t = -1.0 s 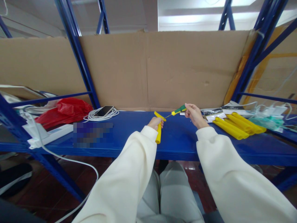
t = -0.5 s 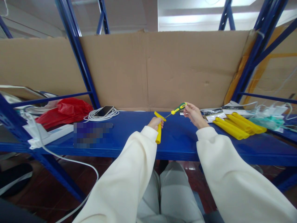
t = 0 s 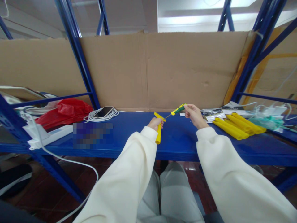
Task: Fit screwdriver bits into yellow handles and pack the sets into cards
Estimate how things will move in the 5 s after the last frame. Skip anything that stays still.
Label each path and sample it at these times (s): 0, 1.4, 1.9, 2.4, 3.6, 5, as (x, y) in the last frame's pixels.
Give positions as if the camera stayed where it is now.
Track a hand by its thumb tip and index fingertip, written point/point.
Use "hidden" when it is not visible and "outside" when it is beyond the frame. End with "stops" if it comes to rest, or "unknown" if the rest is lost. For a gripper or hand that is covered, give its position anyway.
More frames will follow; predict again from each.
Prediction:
yellow T-shaped handle: (159, 127) (159, 127) (159, 127) hidden (160, 124) (168, 120)
green and yellow screwdriver: (176, 111) (177, 111) (176, 112) (177, 111) (167, 125) (170, 125)
right hand: (183, 104)/(186, 106) (182, 106)/(184, 106) (182, 105)/(184, 106) (183, 104)/(185, 105) (173, 124)/(174, 123) (179, 116)/(181, 118)

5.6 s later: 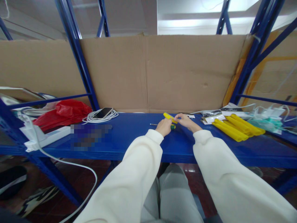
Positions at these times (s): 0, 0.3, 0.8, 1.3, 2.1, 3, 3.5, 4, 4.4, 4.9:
yellow T-shaped handle: (169, 120) (169, 119) (169, 120) (170, 119) (168, 120) (163, 125) stops
left hand: (168, 124)/(172, 122) (168, 124)/(171, 121) (168, 124)/(171, 121) (168, 123)/(171, 120) (167, 124)/(172, 119) (168, 118)/(164, 111) (169, 119)/(166, 113) (169, 120)/(166, 114) (170, 120)/(169, 114) (171, 121)/(170, 114)
right hand: (174, 119)/(174, 121) (174, 119)/(174, 121) (173, 119)/(174, 118) (174, 117)/(175, 116) (174, 119)/(175, 116) (193, 122)/(191, 118) (194, 121)/(193, 119) unknown

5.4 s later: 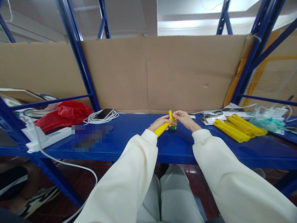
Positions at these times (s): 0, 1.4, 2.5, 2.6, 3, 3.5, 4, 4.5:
green and yellow screwdriver: (170, 128) (170, 128) (175, 115) (176, 113) stops
left hand: (172, 121)/(171, 115) (173, 120)/(172, 114) (162, 119)/(159, 115) (163, 118)/(160, 115) (164, 120)/(164, 116) (164, 120)/(166, 116) (165, 121)/(162, 116) (164, 121)/(161, 115)
right hand: (170, 115)/(173, 116) (171, 113)/(174, 113) (176, 108)/(179, 113) (179, 105)/(181, 111) (181, 104)/(182, 110) (182, 104)/(184, 110) (183, 104)/(185, 109) (185, 103)/(184, 109)

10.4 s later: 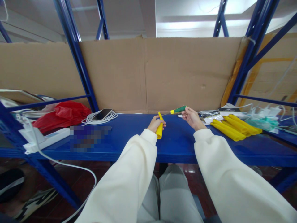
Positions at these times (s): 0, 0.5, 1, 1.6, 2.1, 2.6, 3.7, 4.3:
green and yellow screwdriver: (175, 111) (176, 112) (176, 113) (176, 113) (176, 113) (177, 113) (168, 131) (168, 131)
right hand: (183, 104)/(185, 109) (183, 104)/(186, 111) (184, 104)/(186, 111) (184, 105)/(184, 111) (184, 107)/(183, 111) (185, 107)/(184, 111) (172, 124)/(174, 124) (184, 122)/(184, 118)

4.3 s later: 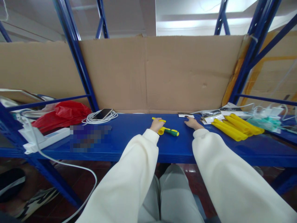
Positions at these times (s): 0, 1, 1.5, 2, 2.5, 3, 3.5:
yellow T-shaped handle: (161, 126) (160, 125) (160, 124) (160, 123) (157, 118) (151, 115) (155, 116)
black and white packaging card: (186, 116) (182, 118) (176, 114) (175, 113) (176, 108) (177, 110) (171, 115)
left hand: (164, 123)/(163, 118) (162, 125)/(161, 117) (162, 119)/(160, 115) (160, 116)/(156, 113) (153, 113)/(149, 112) (145, 112)/(143, 112) (152, 113)/(149, 113)
right hand: (185, 122)/(185, 117) (184, 120)/(191, 115) (183, 116)/(181, 116) (180, 115)/(179, 116) (180, 110)/(181, 112) (180, 106)/(185, 112) (173, 115)/(175, 117)

